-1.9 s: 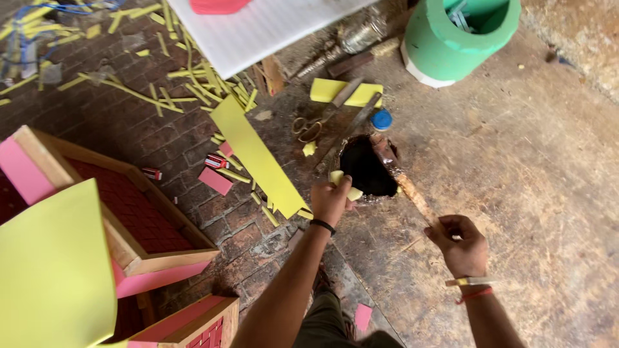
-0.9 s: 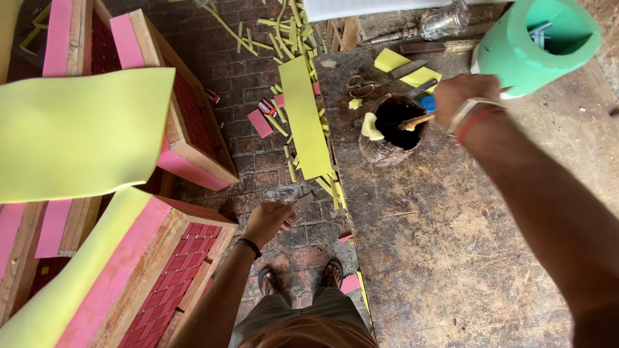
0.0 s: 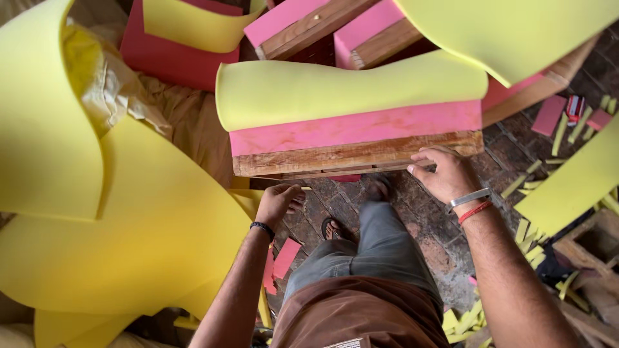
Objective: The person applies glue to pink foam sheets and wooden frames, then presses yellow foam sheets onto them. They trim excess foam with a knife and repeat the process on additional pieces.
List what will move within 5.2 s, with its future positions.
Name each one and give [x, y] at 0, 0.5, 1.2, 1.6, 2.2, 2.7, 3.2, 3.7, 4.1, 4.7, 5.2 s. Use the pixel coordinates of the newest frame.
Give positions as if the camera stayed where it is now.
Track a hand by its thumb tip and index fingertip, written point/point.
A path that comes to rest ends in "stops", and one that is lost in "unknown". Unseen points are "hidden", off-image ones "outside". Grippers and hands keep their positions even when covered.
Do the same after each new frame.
yellow foam sheet: [348, 89] [348, 89] [341, 102] [324, 91] [340, 140] [315, 160] [315, 149] [335, 146] [354, 157] [367, 171] [396, 179]
left hand: [299, 181]/[305, 191] [261, 205]/[270, 211] [301, 157]/[307, 160] [299, 156]/[306, 157] [236, 165]/[237, 179] [243, 179]/[245, 193] [244, 179]/[247, 193] [254, 189]/[242, 187] [246, 194]/[238, 189] [262, 145]/[262, 145] [413, 130]/[415, 126]
right hand: [411, 169]/[416, 160] [356, 98]/[361, 97] [307, 64]/[321, 65] [323, 85]/[332, 64] [352, 190]/[351, 182] [240, 135]/[237, 114] [246, 170]/[240, 141] [252, 177]/[244, 147] [249, 185]/[233, 157] [245, 190]/[234, 171] [475, 201]/[471, 214]

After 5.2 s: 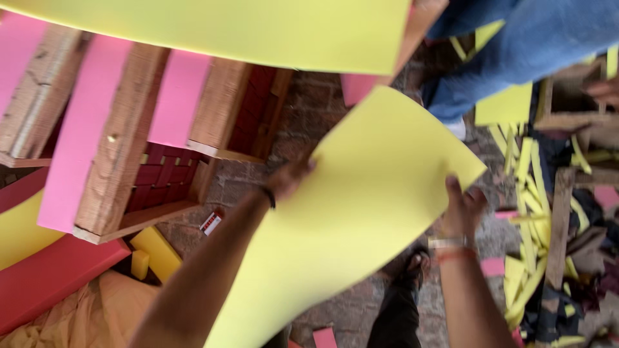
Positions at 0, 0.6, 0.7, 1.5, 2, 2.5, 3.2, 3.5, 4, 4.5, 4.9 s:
yellow foam sheet: [348, 208] [349, 221] [349, 223] [341, 220] [341, 213] [321, 220] [325, 222] [344, 221] [341, 216] [321, 196] [328, 213]
left hand: [317, 156]/[316, 140] [362, 145]/[362, 105] [376, 157]/[379, 119] [416, 168]/[416, 128] [353, 220]/[350, 180] [365, 232]/[384, 208] [379, 198]/[371, 156] [406, 164]/[405, 125] [405, 161]/[403, 120] [399, 181]/[405, 152] [333, 167]/[334, 156]
right hand: [446, 170]/[453, 180] [429, 206]/[437, 200] [426, 207]/[434, 201] [371, 268]/[361, 252] [374, 280]/[369, 261] [404, 189]/[419, 170] [430, 157]/[445, 151] [424, 158]/[438, 149] [422, 156]/[431, 149] [361, 151]/[365, 116] [354, 155]/[352, 115]

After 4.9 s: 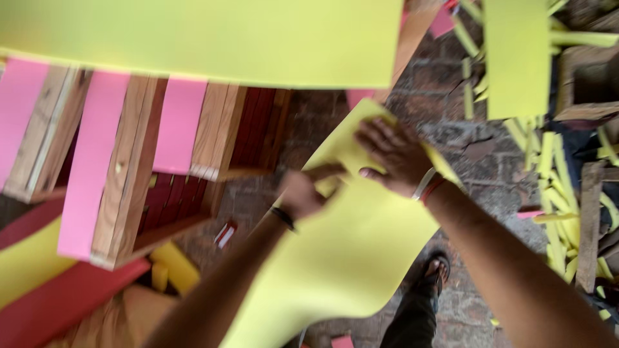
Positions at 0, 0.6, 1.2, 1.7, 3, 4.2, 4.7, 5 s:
yellow foam sheet: [334, 232] [318, 233] [325, 236] [304, 234] [279, 256] [296, 247] [288, 264] [295, 265]
left hand: [336, 184]/[337, 172] [336, 268]/[334, 230] [257, 241]/[257, 219] [306, 300]/[291, 267] [251, 300]/[221, 286] [235, 295]/[190, 306] [332, 206]/[291, 191] [332, 211]/[297, 194]
right hand: [358, 170]/[354, 129] [343, 182]/[343, 136] [307, 227]/[299, 186] [307, 213]/[300, 171] [234, 278]/[220, 230] [263, 278]/[247, 235] [324, 191]/[328, 146] [348, 147]/[356, 100]

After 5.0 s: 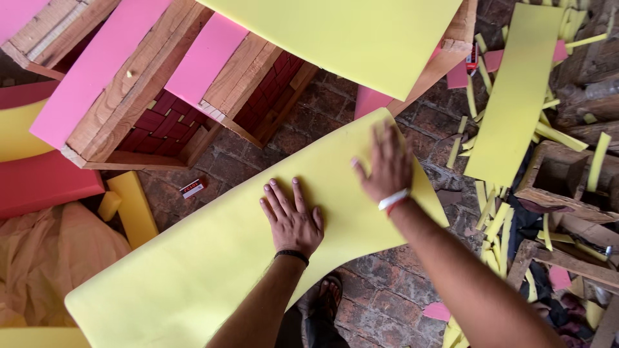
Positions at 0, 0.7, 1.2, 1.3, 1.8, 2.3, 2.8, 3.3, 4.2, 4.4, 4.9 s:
yellow foam sheet: [266, 242] [243, 216] [246, 226] [247, 228] [248, 229] [247, 226] [225, 227] [182, 263] [182, 259] [241, 234] [255, 235]
left hand: [315, 207]/[291, 180] [308, 197]/[284, 168] [303, 187]/[278, 159] [303, 172]/[271, 154] [330, 164]/[289, 149] [245, 207]/[209, 194] [142, 247]/[101, 250] [140, 262]/[99, 269] [150, 249]/[118, 239] [156, 261]/[113, 253] [177, 251]/[121, 262]
right hand: [351, 158]/[374, 121] [353, 140]/[383, 102] [333, 147]/[336, 108] [332, 148]/[335, 109] [338, 147]/[345, 89] [275, 184]/[292, 122] [249, 205]/[257, 148] [184, 231]/[181, 187] [164, 265]/[138, 233] [187, 266]/[167, 235] [318, 169]/[340, 125]

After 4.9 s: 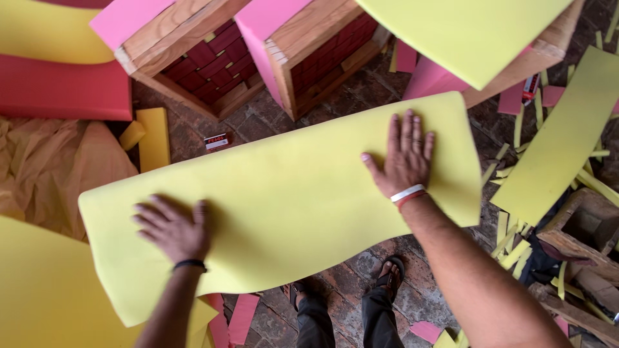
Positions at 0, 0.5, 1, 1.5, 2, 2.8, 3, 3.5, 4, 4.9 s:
yellow foam sheet: [290, 198] [295, 203] [279, 206] stops
left hand: [203, 195]/[145, 191] [395, 210]/[367, 172] outside unknown
right hand: [364, 153]/[400, 114] [460, 194]/[441, 176] outside unknown

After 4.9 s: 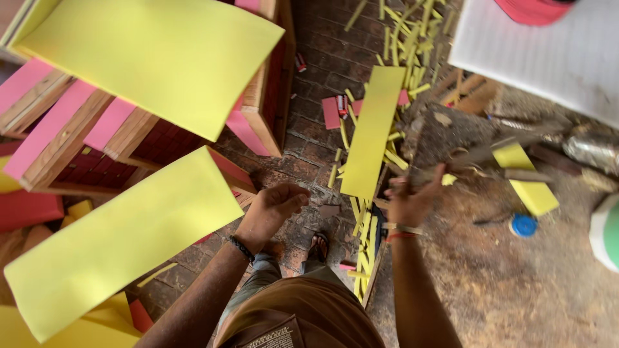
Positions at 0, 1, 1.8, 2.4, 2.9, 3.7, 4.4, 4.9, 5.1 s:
yellow foam sheet: [126, 242] [126, 242] [114, 222] [103, 227] [106, 227] [132, 213] [147, 214] [149, 212] [158, 203]
long metal knife blade: [479, 157] outside outside outside outside outside [42, 266] [60, 254] [49, 242]
left hand: [303, 196]/[309, 194] [68, 294]/[79, 288] [51, 286]/[54, 289] [40, 292]/[48, 292] [43, 291]/[51, 290] [85, 284]/[100, 294] [115, 268]/[124, 276] [133, 261]/[144, 262] [135, 262]/[146, 262]
right hand: [406, 176]/[442, 170] [65, 244]/[70, 242] [51, 253]/[54, 250] [32, 259]/[25, 260] [21, 267]/[22, 268] [41, 239]/[48, 237] [76, 241]/[86, 238] [90, 231]/[99, 231] [88, 205]/[95, 207]

